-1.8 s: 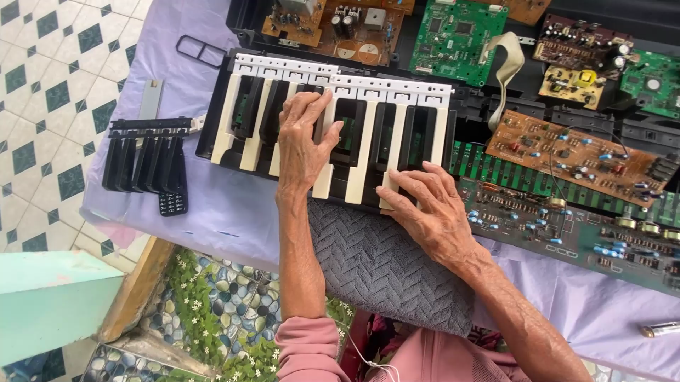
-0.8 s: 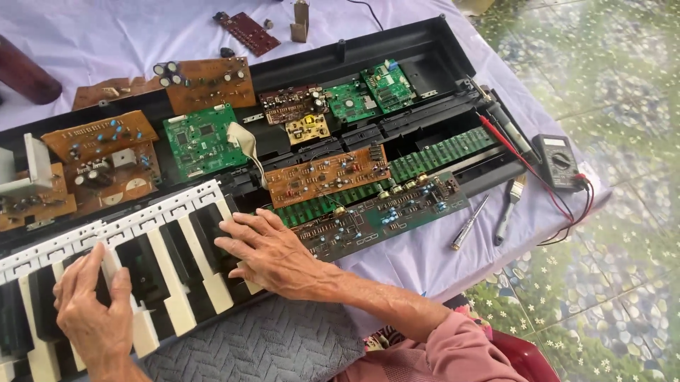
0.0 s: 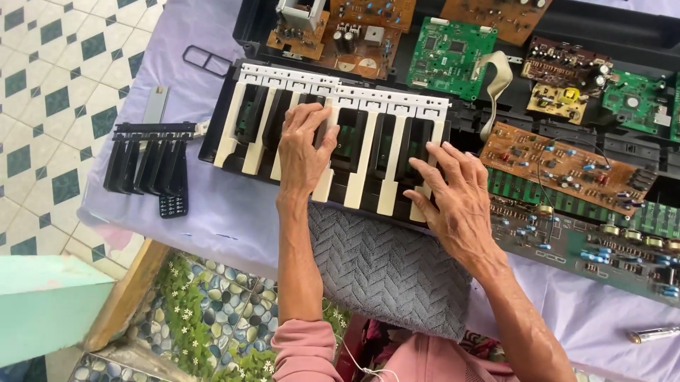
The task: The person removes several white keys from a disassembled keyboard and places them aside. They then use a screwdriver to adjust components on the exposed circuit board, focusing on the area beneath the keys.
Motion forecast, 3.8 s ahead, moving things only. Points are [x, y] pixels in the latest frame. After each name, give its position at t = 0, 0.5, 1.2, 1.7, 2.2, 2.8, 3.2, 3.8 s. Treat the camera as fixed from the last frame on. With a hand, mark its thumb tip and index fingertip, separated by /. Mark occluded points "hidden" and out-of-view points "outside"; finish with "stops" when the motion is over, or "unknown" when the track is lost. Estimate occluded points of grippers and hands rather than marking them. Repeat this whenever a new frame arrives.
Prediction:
white four-key keyboard section: [382, 145] [381, 140] [374, 153] [372, 155] [369, 147] [382, 142] [387, 130] [382, 140]
left hand: [335, 125]/[328, 113] [332, 120]/[330, 106] [330, 119]/[329, 115] [313, 117]/[317, 111] [304, 115]/[314, 108] [283, 111]/[292, 100] [288, 112]/[296, 101] [324, 120]/[325, 116]
right hand: [406, 191]/[414, 161] [394, 205]/[398, 175] [349, 210]/[337, 186] [345, 209]/[337, 190] [343, 224]/[337, 183] [353, 110]/[352, 80] [361, 85]/[361, 74] [353, 109]/[348, 81]

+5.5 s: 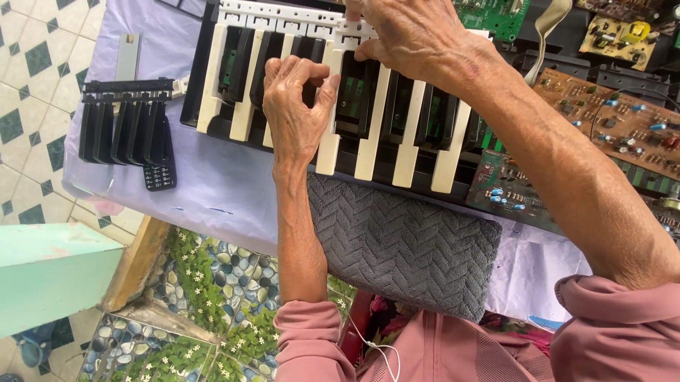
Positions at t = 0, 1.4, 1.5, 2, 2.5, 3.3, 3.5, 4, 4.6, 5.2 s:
left hand: [336, 72]/[325, 81] [343, 77]/[332, 75] [349, 78]/[332, 73] [341, 91]/[332, 67] [335, 86]/[330, 62] [336, 85]/[333, 65] [337, 83]/[333, 65] [334, 85]/[328, 69] [333, 83]/[329, 71] [337, 86]/[329, 65]

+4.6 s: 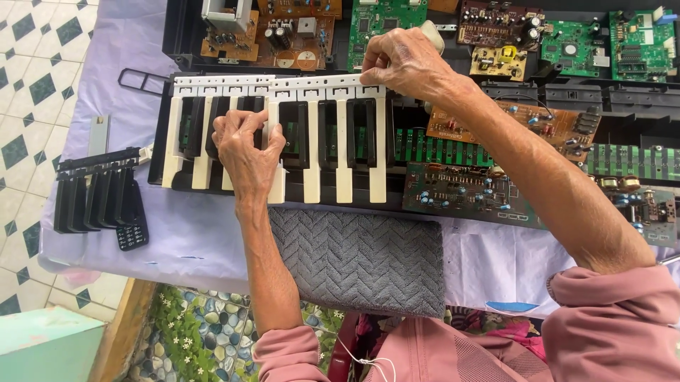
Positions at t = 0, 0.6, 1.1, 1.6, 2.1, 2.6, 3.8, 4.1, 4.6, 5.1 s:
white four-key keyboard section: [327, 134] [328, 136] [319, 137] [319, 146] [323, 143] [329, 137] [327, 136] [329, 136] [349, 149] [441, 72]
left hand: [274, 128]/[269, 119] [278, 130]/[269, 114] [210, 121]/[224, 107] [186, 129]/[205, 114] [193, 126]/[214, 116] [257, 120]/[258, 122] [275, 130]/[263, 102] [275, 129]/[261, 102] [258, 125]/[261, 109] [315, 142]/[302, 107]
right hand: [362, 77]/[368, 75] [362, 83]/[374, 74] [324, 100]/[318, 95] [270, 142]/[258, 146] [273, 146]/[258, 144] [301, 106]/[286, 91] [359, 98]/[333, 71] [358, 98]/[333, 72] [384, 100]/[370, 78] [492, 43]/outside

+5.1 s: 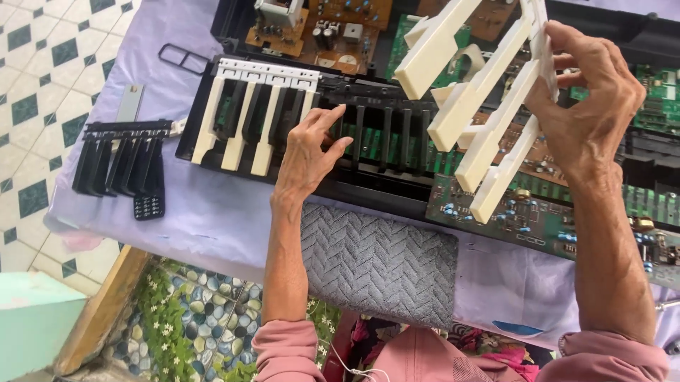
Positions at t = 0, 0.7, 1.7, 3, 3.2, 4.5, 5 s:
white four-key keyboard section: [489, 90] [503, 97] [502, 102] [380, 138] [380, 139] [371, 138] [371, 141]
left hand: [349, 141]/[343, 106] [333, 132]/[343, 103] [341, 133]/[353, 108] [336, 127]/[329, 108] [334, 128]/[330, 109] [319, 126]/[322, 105] [329, 124]/[325, 105]
right hand: [542, 70]/[553, 28] [565, 77]/[585, 32] [568, 75]/[588, 36] [412, 104]/[399, 83] [414, 109]/[400, 86] [402, 106]/[389, 80] [401, 114]/[392, 85]

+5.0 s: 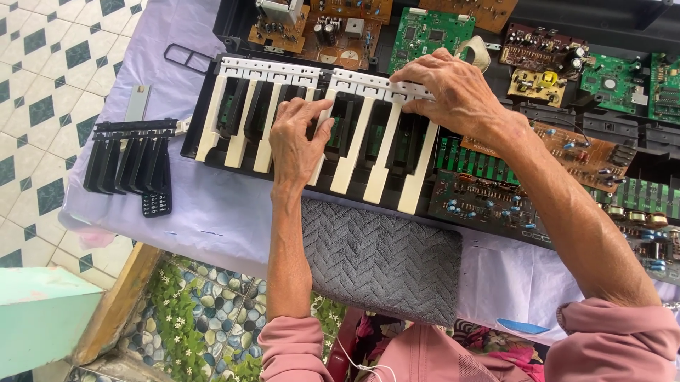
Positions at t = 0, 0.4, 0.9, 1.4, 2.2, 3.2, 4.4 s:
left hand: [332, 119]/[328, 100] [328, 120]/[333, 102] [331, 121]/[333, 102] [329, 121]/[333, 104] [330, 115]/[334, 106] [306, 100]/[311, 86] [305, 98]/[311, 83]
right hand: [405, 107]/[395, 78] [408, 146]/[398, 115] [399, 221]/[386, 207] [423, 204]/[401, 202] [422, 198]/[404, 191] [390, 293]/[375, 285] [399, 274]/[389, 276]

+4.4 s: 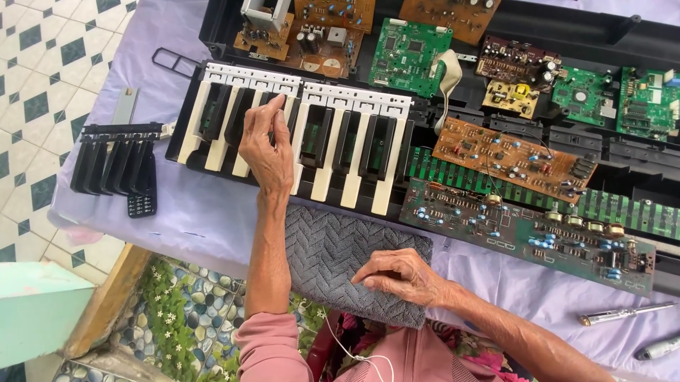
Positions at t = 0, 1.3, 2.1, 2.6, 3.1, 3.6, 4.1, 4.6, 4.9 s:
left hand: [276, 111]/[282, 97] [303, 127]/[287, 108] [276, 111]/[271, 119] [325, 143]/[309, 109] [341, 168]/[327, 113] [349, 168]/[333, 111] [347, 151]/[334, 114] [350, 138]/[338, 114] [426, 139]/[423, 123]
right hand: [361, 280]/[353, 281] [362, 281]/[350, 282] [363, 280]/[351, 281] [366, 280]/[351, 276] [364, 280]/[351, 277] [362, 276]/[353, 279] [364, 277]/[356, 279] [372, 281]/[356, 279] [378, 301]/[376, 293]

